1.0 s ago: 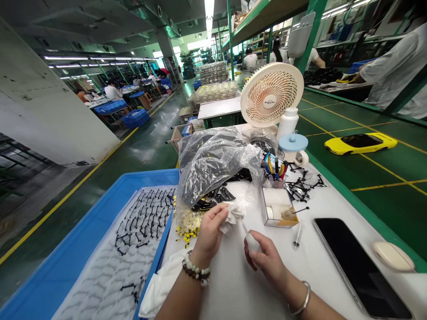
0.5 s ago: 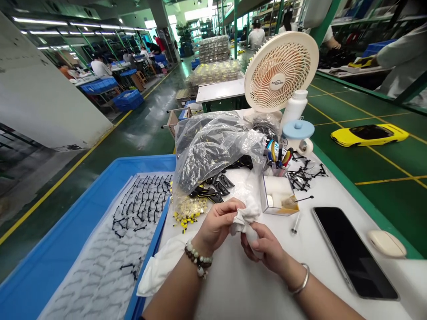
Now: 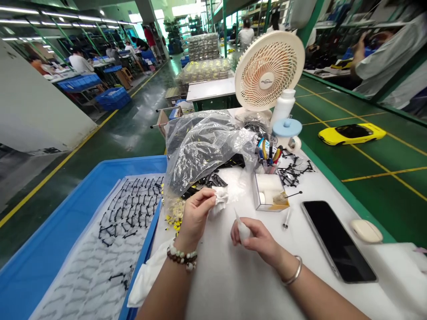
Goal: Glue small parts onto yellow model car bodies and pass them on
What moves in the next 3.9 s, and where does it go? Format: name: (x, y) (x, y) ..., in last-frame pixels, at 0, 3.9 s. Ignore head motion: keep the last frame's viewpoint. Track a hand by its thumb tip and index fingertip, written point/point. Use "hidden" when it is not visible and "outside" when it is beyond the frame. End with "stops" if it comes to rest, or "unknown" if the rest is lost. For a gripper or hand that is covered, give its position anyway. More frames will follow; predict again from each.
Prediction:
crumpled white tissue: (220, 199) (218, 211)
small white glue bottle: (244, 231) (239, 220)
yellow model car body: (351, 133) (381, 150)
left hand: (217, 197)/(213, 196) (336, 281)/(328, 265)
right hand: (240, 241)/(238, 241) (379, 144)/(378, 149)

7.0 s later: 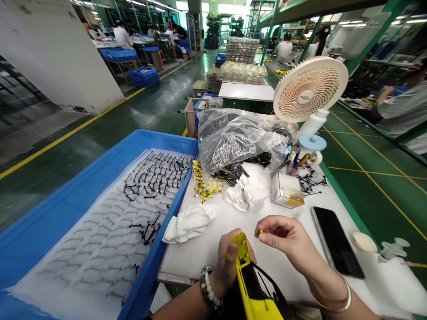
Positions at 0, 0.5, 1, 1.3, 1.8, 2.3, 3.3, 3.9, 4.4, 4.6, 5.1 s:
small white glue bottle: (258, 204) (258, 204) (258, 204) (258, 204) (258, 204) (258, 204) (259, 203) (330, 232) (324, 242) (321, 247) (313, 260)
yellow model car body: (257, 286) (268, 295) (268, 294) (269, 291) (280, 298) (277, 297) (274, 292) (278, 290) stops
tiny yellow car part: (261, 232) (258, 249) (259, 248) (262, 247) (266, 262) (262, 262) (266, 259) hidden hidden hidden hidden
left hand: (230, 242)/(247, 257) (237, 240)/(252, 241) (240, 243)/(252, 239) (245, 248)/(255, 252) (262, 284)/(271, 271) (262, 289)/(272, 272) (263, 282)/(271, 264) (245, 225)/(258, 244) (243, 216)/(256, 234) stops
right hand: (258, 237)/(260, 234) (256, 245)/(258, 249) (256, 243)/(266, 250) (259, 246)/(266, 251) (270, 261)/(279, 273) (267, 263)/(275, 279) (253, 207)/(261, 204) (344, 233)/(327, 230) unknown

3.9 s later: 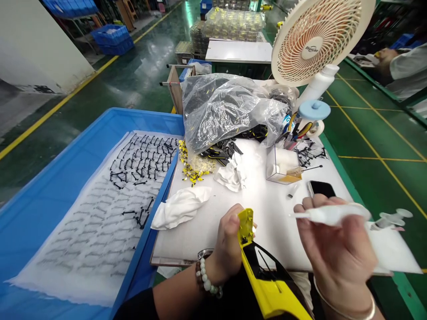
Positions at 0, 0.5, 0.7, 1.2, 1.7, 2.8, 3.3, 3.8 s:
small white glue bottle: (332, 214) (325, 228) (322, 235) (313, 254) (358, 217) (254, 179) stops
thin dark applicator stick: (313, 168) (313, 168) (313, 168) (313, 168) (313, 168) (316, 167) (288, 235) (327, 203)
left hand: (234, 211)/(249, 227) (231, 201)/(247, 217) stops

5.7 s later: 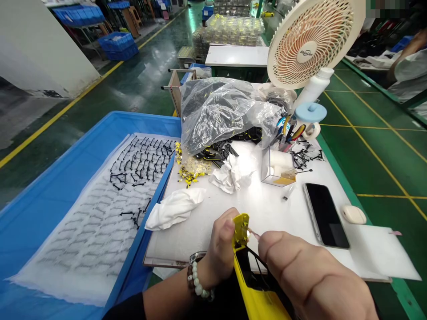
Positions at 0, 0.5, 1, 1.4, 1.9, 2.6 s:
large clear plastic syringe: (304, 271) (317, 280) (312, 272) (309, 267) (311, 273) (310, 282)

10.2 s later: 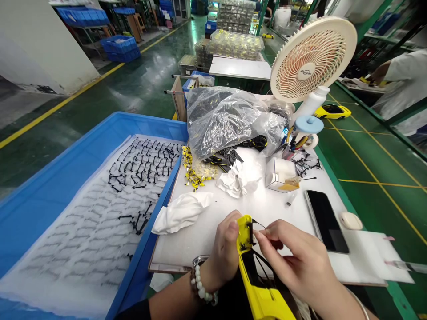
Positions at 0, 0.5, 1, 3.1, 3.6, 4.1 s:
yellow model car body: hidden (256, 283) (247, 279) (273, 269) (273, 275) (282, 284)
black-framed clear model window: (258, 230) (254, 230) (250, 235) (293, 250) (302, 269) hidden
right hand: (262, 236)/(269, 250) (255, 236)/(264, 250) (243, 153)/(244, 156) unknown

